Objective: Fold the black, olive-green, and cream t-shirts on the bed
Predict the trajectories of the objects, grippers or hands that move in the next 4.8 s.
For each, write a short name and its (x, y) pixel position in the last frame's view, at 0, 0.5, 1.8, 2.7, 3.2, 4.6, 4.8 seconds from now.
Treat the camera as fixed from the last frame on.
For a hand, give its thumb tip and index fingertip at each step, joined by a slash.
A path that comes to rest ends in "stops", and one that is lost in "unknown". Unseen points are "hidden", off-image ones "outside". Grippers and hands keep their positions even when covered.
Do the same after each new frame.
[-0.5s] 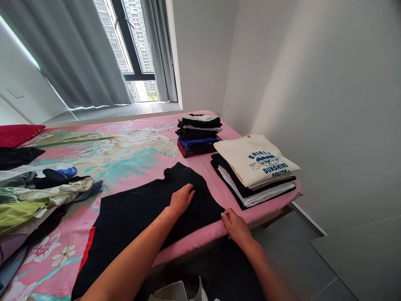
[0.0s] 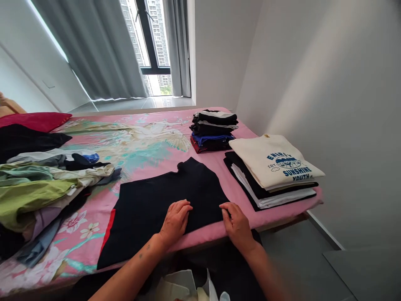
black t-shirt with red heart print: (165, 202) (172, 208) (164, 212) (170, 211) (173, 218) (170, 214) (168, 216)
left hand: (187, 212)/(193, 208) (136, 240)/(131, 224) (109, 254)/(103, 264) (110, 256)/(111, 254) (109, 257)/(97, 275) (153, 216)/(155, 201) (136, 201)/(134, 192)
right hand: (225, 210)/(220, 207) (211, 216)/(210, 204) (218, 211)/(219, 201) unknown

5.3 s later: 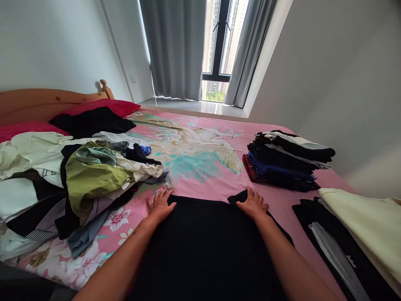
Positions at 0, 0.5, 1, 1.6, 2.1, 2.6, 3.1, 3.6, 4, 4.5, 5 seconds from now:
black t-shirt with red heart print: (207, 247) (211, 261) (217, 281) (219, 288) (214, 272) (215, 273) (219, 281) (217, 280) (218, 277) (209, 269) (219, 267)

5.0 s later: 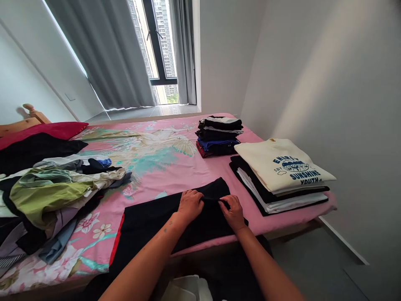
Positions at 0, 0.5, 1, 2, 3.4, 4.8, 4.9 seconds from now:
black t-shirt with red heart print: (172, 216) (175, 215) (171, 218) (175, 220) (175, 225) (178, 224) (178, 224)
left hand: (201, 201)/(205, 198) (213, 209)/(219, 197) (202, 190)/(206, 194) (218, 220)/(220, 208) (199, 212)/(198, 200) unknown
right hand: (221, 202)/(220, 201) (222, 203)/(221, 201) (215, 209)/(210, 208) (227, 183)/(227, 188) (204, 206)/(209, 192) (189, 218)/(190, 203) (188, 221)/(189, 204)

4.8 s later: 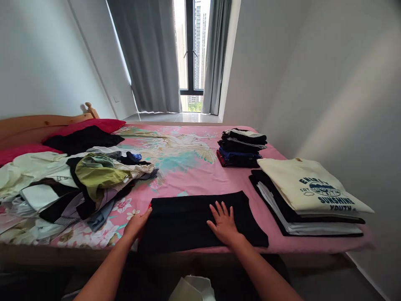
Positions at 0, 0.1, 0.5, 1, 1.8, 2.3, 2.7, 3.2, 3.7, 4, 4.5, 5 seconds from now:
black t-shirt with red heart print: (197, 221) (197, 221) (196, 220) (195, 220) (233, 212) (233, 213) (234, 214) (228, 217) (227, 219) (226, 217) (225, 218) (223, 223)
right hand: (210, 218)/(211, 204) (208, 220)/(210, 205) (221, 205)/(229, 197) (213, 207)/(217, 195) (275, 266)/(270, 260) (265, 266)/(258, 263) (270, 262)/(263, 254) (218, 203)/(217, 195) (228, 204)/(230, 194) (229, 218)/(231, 200) (229, 223)/(230, 206) (201, 199)/(198, 194)

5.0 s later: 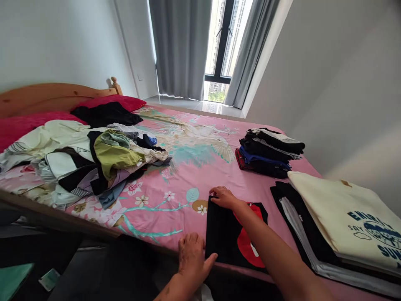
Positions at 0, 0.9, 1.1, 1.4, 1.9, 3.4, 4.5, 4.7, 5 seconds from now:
black t-shirt with red heart print: (235, 234) (227, 206) (221, 151) (210, 181) (207, 218) (208, 214) (208, 221) stops
left hand: (213, 252)/(206, 246) (204, 207)/(205, 204) (198, 153)/(200, 148) (188, 196)/(194, 191) (171, 250)/(184, 242) (214, 239)/(219, 219) (179, 242)/(178, 228) (179, 249)/(178, 246) (181, 245)/(181, 248)
right hand: (212, 199)/(210, 193) (233, 171)/(227, 170) (252, 145)/(249, 142) (237, 198)/(232, 195) (245, 258)/(236, 251) (227, 192)/(228, 196) unknown

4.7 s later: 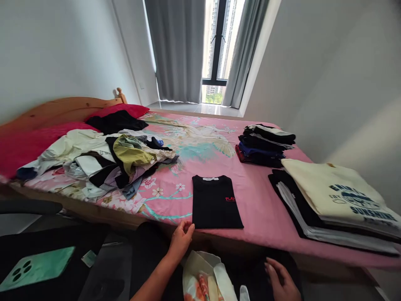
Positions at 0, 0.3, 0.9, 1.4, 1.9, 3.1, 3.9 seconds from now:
black t-shirt with red heart print: (216, 201) (215, 202) (215, 200) (216, 207) (221, 200) (341, 179) (329, 178)
left hand: (194, 224)/(192, 223) (196, 221)/(195, 225) (202, 220)/(197, 218) (196, 199)/(197, 203) (210, 185)/(209, 183) (319, 165)/(317, 165) (312, 158)/(311, 155)
right hand: (267, 266)/(266, 262) (245, 226)/(243, 225) (236, 218)/(239, 222) (232, 204)/(232, 207) (242, 195)/(242, 193) (378, 176)/(377, 185) (370, 170)/(367, 177)

